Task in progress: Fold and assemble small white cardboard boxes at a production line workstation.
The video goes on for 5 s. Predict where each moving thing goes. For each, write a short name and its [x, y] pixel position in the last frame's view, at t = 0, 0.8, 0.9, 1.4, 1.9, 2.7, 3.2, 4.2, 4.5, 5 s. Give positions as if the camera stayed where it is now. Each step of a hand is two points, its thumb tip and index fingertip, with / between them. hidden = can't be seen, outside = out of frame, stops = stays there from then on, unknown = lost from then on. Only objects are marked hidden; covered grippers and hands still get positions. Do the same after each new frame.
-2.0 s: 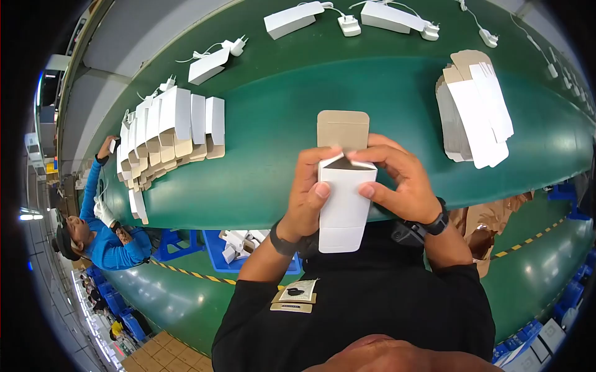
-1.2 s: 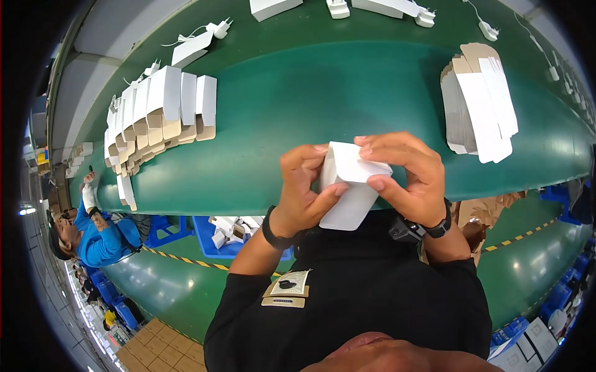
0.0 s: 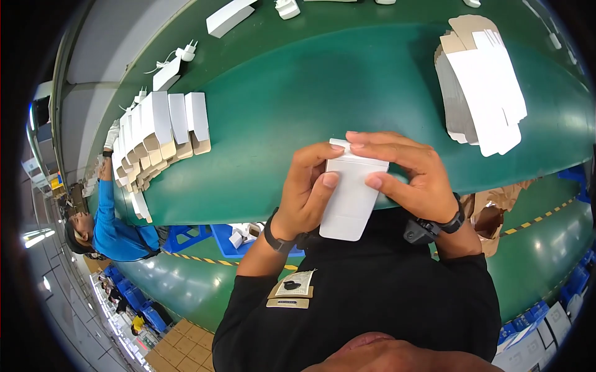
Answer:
small white cardboard box: [352, 191] outside outside outside stops
small white cardboard box: hidden [467, 62] [466, 60] [333, 116] [356, 158] [373, 197] [363, 202] outside outside outside
small white cardboard box: hidden hidden hidden hidden hidden hidden hidden [512, 74] [538, 74] [390, 129]
left hand: [333, 180]/[333, 147] outside outside [341, 194]/[354, 88] [343, 216]/[322, 122] [350, 216]/[338, 154] [343, 198]/[341, 155] outside [489, 4]/outside [428, 222]/[416, 91]
right hand: [372, 179]/[356, 151] [502, 116]/[507, 95] [515, 119]/[518, 100] [385, 209]/[381, 177] [405, 189]/[410, 142] [374, 183]/[369, 176] [376, 189]/[362, 168] [533, 130]/[539, 112] [577, 154]/[590, 141] [460, 216]/[475, 184]

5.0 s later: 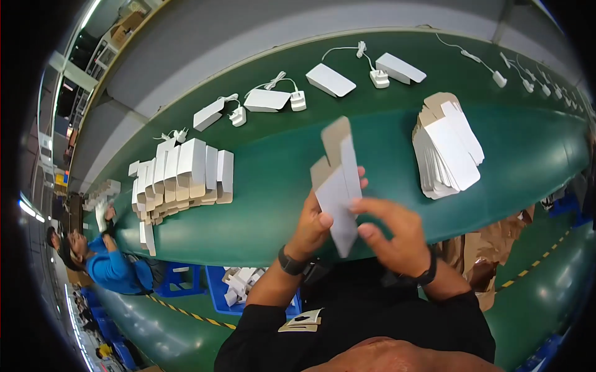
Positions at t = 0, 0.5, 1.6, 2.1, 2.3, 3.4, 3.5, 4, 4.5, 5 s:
small white cardboard box: [338, 186] [344, 217] [350, 249] [347, 250] [332, 245] [226, 276] [226, 276] hidden hidden hidden
small white cardboard box: hidden hidden hidden hidden hidden [461, 131] [477, 118] [308, 209] [332, 226] [332, 244]
left hand: [336, 213]/[345, 161] [325, 221]/[310, 178] [338, 244]/[335, 206] [331, 242]/[329, 214] [302, 246]/[297, 224] [197, 292]/[200, 289] [184, 279]/[188, 275] [311, 238]/[319, 183] [324, 239]/[308, 192] [323, 237]/[312, 197]
right hand: [367, 219]/[367, 198] [359, 220]/[358, 191] [358, 216]/[351, 211] [349, 234]/[338, 220] [340, 231]/[330, 208] [476, 147]/[482, 133] [486, 146]/[493, 129] [336, 247]/[334, 227] [356, 243]/[351, 220] [350, 225]/[341, 217]

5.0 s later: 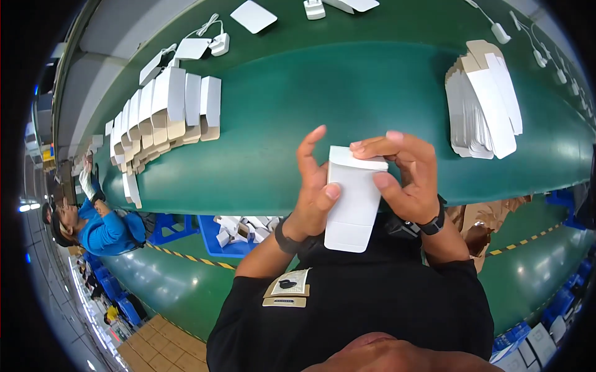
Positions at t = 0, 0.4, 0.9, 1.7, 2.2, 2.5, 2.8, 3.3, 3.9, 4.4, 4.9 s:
small white cardboard box: [354, 197] [360, 196] [360, 194] [402, 175] [381, 16] [320, 7] stops
small white cardboard box: hidden hidden hidden hidden [484, 89] [497, 84] [367, 90] [375, 190] [372, 233] [370, 287] [370, 288]
left hand: [340, 185]/[325, 128] [353, 204]/[344, 143] [347, 191]/[344, 144] [379, 166]/[379, 123] [361, 4]/[343, 4] [395, 24]/[379, 14] [407, 169]/[392, 70] [369, 219]/[350, 136] [358, 235]/[328, 158] [370, 310]/[377, 286] [367, 310]/[370, 297]
right hand: [380, 174]/[368, 160] [376, 169]/[370, 161] [377, 177]/[368, 164] [412, 161]/[407, 135] [489, 131]/[500, 115] [523, 138]/[527, 125] [416, 186]/[417, 164] [402, 207]/[401, 166] [405, 244]/[399, 225] [406, 312]/[401, 311] [396, 320]/[385, 308]

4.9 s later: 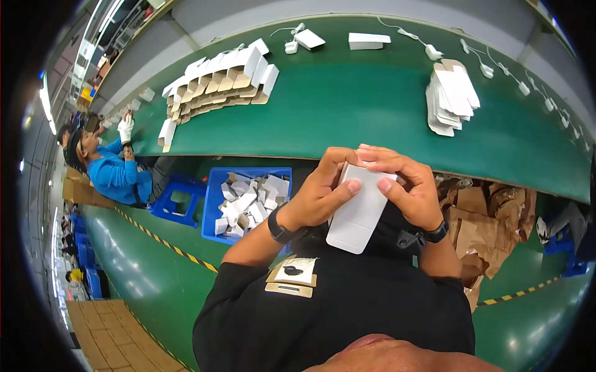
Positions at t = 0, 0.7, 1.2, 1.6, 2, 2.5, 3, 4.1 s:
small white cardboard box: [359, 206] [215, 194] [241, 171] hidden hidden hidden hidden hidden
small white cardboard box: hidden [456, 82] [459, 78] [376, 78] [388, 109] [373, 111] [373, 118] [394, 121]
left hand: [357, 185]/[360, 155] [212, 206]/[217, 206] [205, 164]/[208, 163] [363, 89]/[383, 92] [376, 140]/[381, 101] [377, 139]/[372, 97] [366, 130]/[354, 103] [382, 137]/[382, 117]
right hand: [383, 186]/[372, 163] [467, 113]/[472, 99] [485, 119]/[480, 108] [408, 132]/[403, 123] [408, 120]/[411, 112] [397, 118]/[396, 109] [386, 119]/[384, 118] [394, 124]/[391, 119]

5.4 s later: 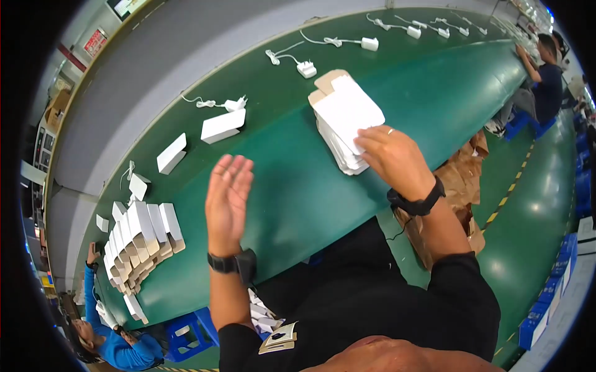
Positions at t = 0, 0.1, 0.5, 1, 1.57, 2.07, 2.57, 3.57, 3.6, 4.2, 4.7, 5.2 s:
small white cardboard box: [346, 108] [346, 109] [345, 110] [359, 100] [388, 83] [291, 175] [345, 196] [336, 221] [338, 219] [345, 191] [255, 112] [252, 88]
small white cardboard box: hidden hidden hidden hidden hidden hidden hidden hidden hidden hidden [388, 80] [368, 81]
left hand: [226, 173]/[231, 156] [252, 199]/[260, 180] [295, 222]/[309, 216] [312, 208]/[325, 204] [317, 175]/[331, 161] [267, 209]/[287, 151] [343, 239]/[327, 178] [344, 236]/[318, 195] [345, 237]/[319, 196] [334, 211]/[325, 188] [239, 110]/[231, 108] [342, 140]/[329, 120]
right hand: [368, 155]/[362, 141] [369, 153]/[363, 140] [370, 153]/[363, 138] [366, 145]/[367, 133] [388, 126]/[393, 123] [343, 237]/[342, 229] [373, 207]/[358, 181] [348, 202]/[342, 200] [348, 202]/[342, 199] [350, 200]/[336, 189] [397, 129]/[397, 105] [407, 135]/[404, 117]

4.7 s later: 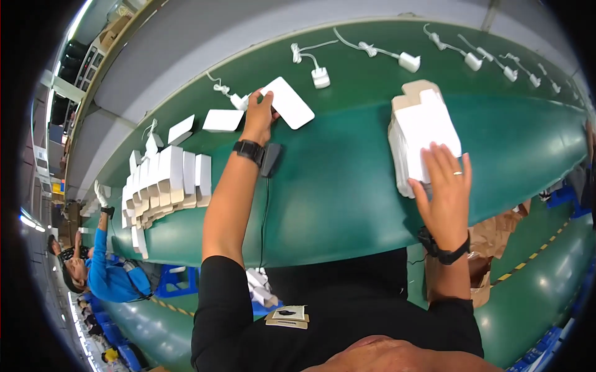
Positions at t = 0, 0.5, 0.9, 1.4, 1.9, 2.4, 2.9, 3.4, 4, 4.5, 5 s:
small white cardboard box: [288, 102] [267, 97] stops
small white cardboard box: [426, 128] [387, 139] [320, 241] [322, 253] [327, 265] [338, 267] [349, 242] [331, 80] [318, 70] stops
small white cardboard box: hidden hidden hidden hidden hidden hidden hidden [444, 127] [337, 190] [359, 245] [355, 268]
left hand: [272, 95]/[267, 89] [342, 187]/[348, 147] [303, 268]/[331, 193] [316, 261]/[300, 199] [337, 258]/[324, 208] [343, 271]/[339, 227] [335, 241]/[336, 212] [308, 80]/[300, 77] [326, 216]/[336, 157] [356, 254]/[343, 192] [344, 258]/[334, 202]
right hand: [422, 178]/[432, 152] [422, 199]/[426, 180] [361, 255]/[362, 224] [362, 242]/[368, 212] [355, 249]/[350, 233] [361, 246]/[355, 240] [367, 240]/[357, 217] [443, 180]/[448, 158] [370, 252]/[366, 238] [387, 256]/[389, 231] [384, 252]/[373, 224]

